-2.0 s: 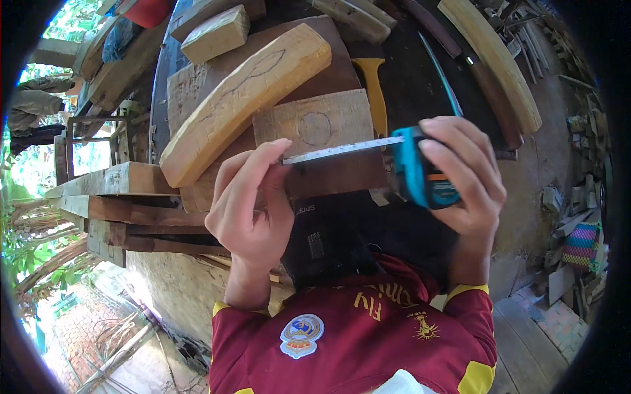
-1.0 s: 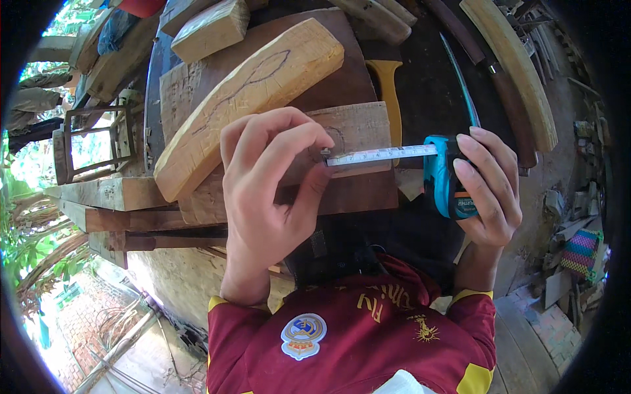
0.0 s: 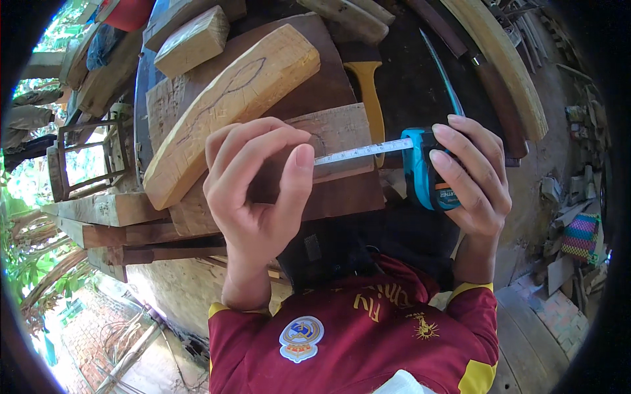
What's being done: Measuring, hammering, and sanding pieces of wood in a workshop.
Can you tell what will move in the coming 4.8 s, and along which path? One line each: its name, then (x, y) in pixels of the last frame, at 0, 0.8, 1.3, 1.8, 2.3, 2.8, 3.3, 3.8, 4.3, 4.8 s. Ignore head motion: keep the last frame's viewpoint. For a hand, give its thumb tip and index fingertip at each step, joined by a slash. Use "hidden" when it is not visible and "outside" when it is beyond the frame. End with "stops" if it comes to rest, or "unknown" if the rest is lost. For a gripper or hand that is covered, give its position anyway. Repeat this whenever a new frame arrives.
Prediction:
teal and black tape measure: (431, 168) (432, 171) (425, 173) (413, 175) (414, 175) (413, 176) (414, 175) (413, 171) (412, 169) (412, 165)
left hand: (301, 147)/(299, 136) (310, 143)/(308, 129) (308, 142)/(309, 128) (314, 144)/(314, 131) (323, 162)/(315, 131) (317, 167)/(309, 137) (318, 164)/(306, 148) (310, 160)/(299, 137) (306, 156)/(293, 140) (306, 150)/(295, 134)
right hand: (424, 172)/(434, 151) (420, 175)/(423, 156) (416, 180)/(413, 154) (406, 183)/(392, 158) (404, 185)/(391, 160) (408, 185)/(392, 160) (407, 182)/(392, 159) (407, 178)/(390, 155) (410, 177)/(393, 150) (412, 174)/(394, 144)

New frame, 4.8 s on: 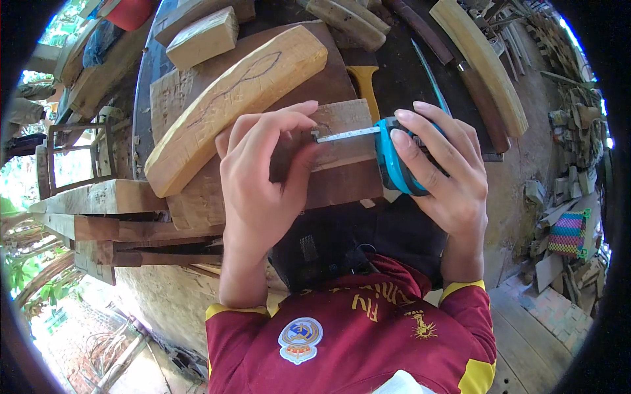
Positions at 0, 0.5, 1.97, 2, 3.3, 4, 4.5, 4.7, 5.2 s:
teal and black tape measure: (407, 156) (407, 153) (424, 165) (424, 164) (424, 156) (423, 158) (423, 160) stops
wood block with a drawn circle and nail: (321, 138) (321, 136) (316, 175) (315, 175) (317, 177) (320, 181) stops
left hand: (310, 143)/(302, 126) (313, 142)/(305, 122) (304, 180)/(288, 141) (304, 179)/(288, 139) (304, 182)/(295, 110) (300, 194)/(300, 111) stops
right hand: (407, 166)/(392, 135) (405, 167)/(390, 132) (417, 189)/(402, 127) (417, 190)/(401, 127) (437, 191)/(399, 113) (435, 194)/(398, 118) (435, 192)/(397, 120) (436, 193)/(397, 122) (432, 196)/(398, 125)

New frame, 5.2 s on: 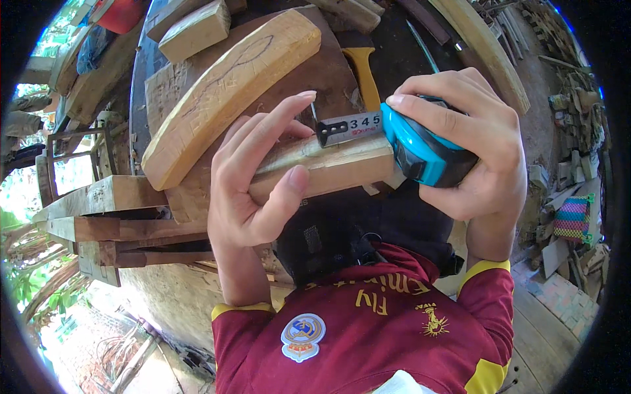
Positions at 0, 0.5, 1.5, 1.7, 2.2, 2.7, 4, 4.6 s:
teal and black tape measure: (427, 142) (426, 143) (472, 165) (476, 175) (502, 144) (516, 121) hidden hidden
wood block with a drawn circle and nail: (322, 166) (321, 166) (321, 118) stops
claw hammer with wooden handle: (369, 5) (369, 5) (369, 5) (369, 5) (369, 5) (369, 5) (369, 5) outside
left hand: (304, 179)/(300, 95) (303, 177)/(298, 96) (310, 153)/(277, 80) (312, 148)/(265, 75) (322, 150)/(297, 79) (323, 155)/(297, 84) (322, 154)/(287, 88) (325, 149)/(292, 81)
right hand: (438, 176)/(399, 102) (435, 176)/(395, 103) (456, 191)/(475, 115) (481, 196)/(478, 119) (483, 141)/(515, 109) (530, 129)/(518, 78) outside outside

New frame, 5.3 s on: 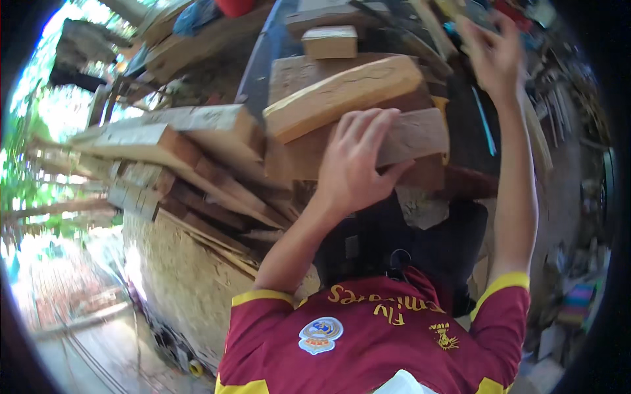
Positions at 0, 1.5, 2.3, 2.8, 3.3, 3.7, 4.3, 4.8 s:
wood block with a drawn circle and nail: (406, 138) (211, 115) (213, 114) (213, 111) (212, 113) (212, 112) stops
claw hammer with wooden handle: (434, 28) (279, 15) (289, 61) (281, 41) outside (321, 14) outside (345, 30)
left hand: (405, 161)/(396, 110) (240, 118)/(174, 120) (240, 117)/(177, 120) (238, 118)/(180, 121) (240, 118)/(181, 119) (240, 119)/(181, 116) (242, 117)/(172, 111) (242, 118)/(170, 112)
right hand: (469, 27)/(482, 17) (371, 80)/(344, 12) (375, 122)/(350, 62) (373, 104)/(335, 38) (407, 72)/(384, 9) (388, 74)/(348, 5) (404, 81)/(381, 1) (391, 107)/(363, 41)

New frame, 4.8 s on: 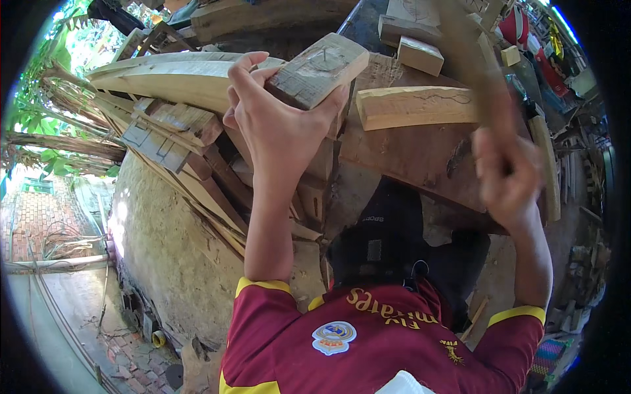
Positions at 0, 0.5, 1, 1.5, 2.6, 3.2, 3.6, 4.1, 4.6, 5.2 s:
wood block with a drawn circle and nail: (318, 71) (267, 49) (299, 83) (316, 68) (273, 37) (248, 67) (272, 164) (374, 148) (434, 145) (426, 144)
claw hammer with wooden handle: (471, 59) (543, 77) (510, 91) (539, 57) (534, 104) (519, 138) (497, 244) (482, 262) (479, 262) (497, 290)
left hand: (336, 91)/(259, 55) (247, 61)/(220, 57) (298, 91)/(256, 58) (341, 83)/(274, 49) (215, 48)/(250, 50) (189, 108)/(221, 82) (231, 177)/(285, 152) (384, 179)/(362, 129) (440, 165)/(448, 136) (415, 37)/(365, 7)
right hand: (486, 130)/(491, 76) (539, 143)/(552, 92) (501, 174)/(518, 134) (514, 122)/(534, 69) (518, 174)/(537, 135) (483, 215)/(499, 175) (458, 261)/(463, 263) (447, 272)/(452, 277) (448, 276)/(453, 282) (491, 290)/(493, 281)

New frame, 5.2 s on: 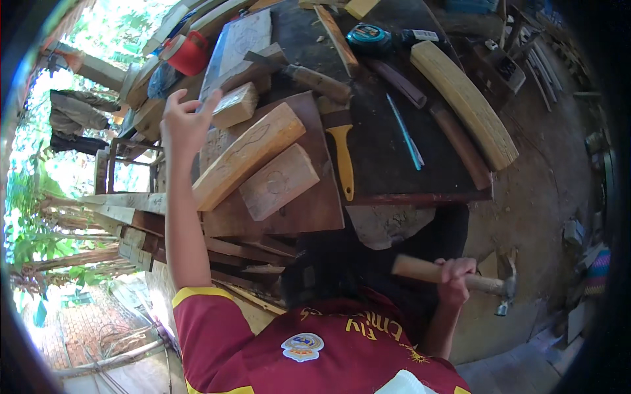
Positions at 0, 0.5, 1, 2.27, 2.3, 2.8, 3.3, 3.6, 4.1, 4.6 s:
wood block with a drawn circle and nail: (279, 182) (279, 182) (279, 182) (279, 182) (279, 182) (279, 182) (286, 167) (293, 199) (303, 211) (321, 202)
claw hammer with wooden handle: (468, 280) (456, 263) (455, 258) (460, 248) stops
flat yellow plank with two screws: hidden hidden outside (284, 172) (283, 192) (314, 212) stops
left hand: (221, 93)/(186, 94) (242, 109)/(196, 91) (281, 55)/(243, 19) (245, 174)/(243, 163) (248, 198)/(248, 189) (293, 236)/(286, 218) (288, 187)/(257, 151) (294, 223)/(257, 177) (304, 233)/(274, 185) (324, 227)/(287, 170)
right hand: (458, 283)/(460, 270) (440, 252)/(441, 250) (438, 247)/(438, 246) (465, 239)/(460, 234) stops

